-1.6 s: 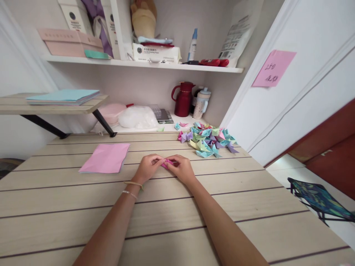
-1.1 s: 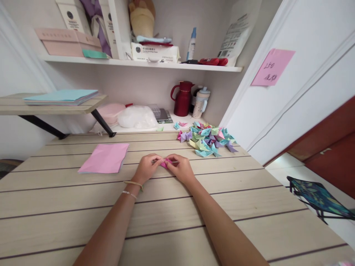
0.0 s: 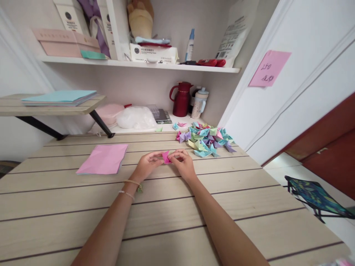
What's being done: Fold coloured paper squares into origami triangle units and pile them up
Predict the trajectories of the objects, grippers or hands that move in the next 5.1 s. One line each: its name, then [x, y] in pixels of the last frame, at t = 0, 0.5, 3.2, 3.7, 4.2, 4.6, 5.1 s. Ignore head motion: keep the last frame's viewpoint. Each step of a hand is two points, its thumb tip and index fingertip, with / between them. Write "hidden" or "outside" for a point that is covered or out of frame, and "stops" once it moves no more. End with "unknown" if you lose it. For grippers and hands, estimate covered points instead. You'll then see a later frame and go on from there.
magenta origami unit: [166, 157] [160, 158] [209, 143] stops
pink paper square: [103, 158] [103, 158] [113, 149] [162, 153] [161, 154] [164, 155] [159, 147]
right hand: [170, 158]/[169, 158] [164, 164]/[164, 157] [129, 144]/[134, 145] [174, 159]/[170, 158] [172, 160]/[170, 150] [175, 156]/[172, 155] [177, 151]/[176, 145]

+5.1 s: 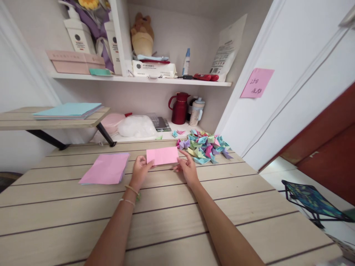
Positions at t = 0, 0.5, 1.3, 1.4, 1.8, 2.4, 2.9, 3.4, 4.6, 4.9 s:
pink paper square: [162, 156] [161, 156] [161, 157] [163, 156] [163, 157] [165, 159] [164, 161] [167, 164] [169, 172] [166, 176]
left hand: [155, 161]/[146, 160] [161, 165]/[159, 159] [160, 164]/[152, 156] [159, 164]/[153, 155] [158, 164]/[160, 163] [163, 168]/[163, 165] [161, 165]/[160, 164] [162, 166]/[163, 165] [164, 172]/[164, 163] [164, 169]/[164, 165]
right hand: [179, 159]/[178, 153] [168, 172]/[165, 162] [171, 165]/[171, 159] [170, 167]/[169, 166] [170, 167]/[168, 166] [172, 164]/[171, 167] [173, 164]/[171, 166] [172, 167]/[174, 171] [172, 168]/[170, 167] [172, 172]/[165, 168]

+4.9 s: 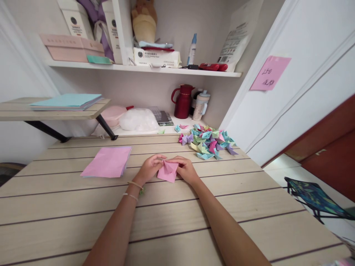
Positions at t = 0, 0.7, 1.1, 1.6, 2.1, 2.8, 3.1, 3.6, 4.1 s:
pink paper square: [168, 171] [171, 168] [171, 171] [165, 170] [167, 162] [167, 159] [166, 160] [167, 161] [167, 163]
right hand: [174, 167]/[167, 162] [172, 166]/[171, 162] [172, 167]/[169, 162] [170, 168]/[167, 165] [174, 162]/[172, 159] [172, 163]/[171, 156] [173, 161]/[170, 160] [172, 163]/[172, 169] [172, 164]/[174, 171]

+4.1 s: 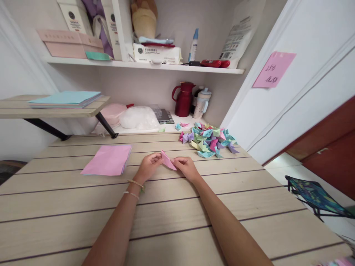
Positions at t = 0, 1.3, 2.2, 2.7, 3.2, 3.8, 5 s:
right hand: [172, 162]/[175, 169] [172, 166]/[168, 160] [175, 158]/[173, 157] [172, 162]/[170, 156] [173, 160]/[169, 161] stops

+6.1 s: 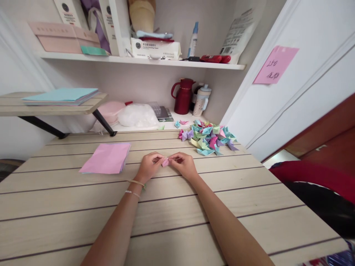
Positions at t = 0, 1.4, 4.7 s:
pink paper square: [106, 157] [106, 157] [155, 145]
right hand: [170, 161]/[169, 159] [170, 162]/[169, 161] [172, 154]/[168, 152]

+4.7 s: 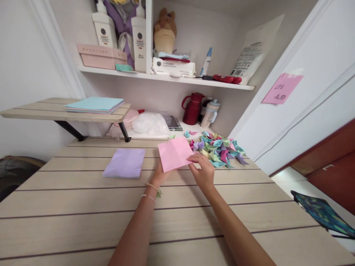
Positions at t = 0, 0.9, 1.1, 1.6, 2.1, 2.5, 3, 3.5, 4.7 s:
pink paper square: [175, 154] [183, 158] [183, 157] [180, 156] [176, 161] [176, 157] [179, 152] [181, 162] [183, 161]
right hand: [192, 163]/[187, 161] [192, 164]/[190, 167] [193, 163]/[191, 164] [194, 162]/[189, 155] [185, 173]/[183, 166] [190, 165]/[187, 167] [189, 165]/[187, 165] [185, 170]/[186, 156] [191, 163]/[187, 160]

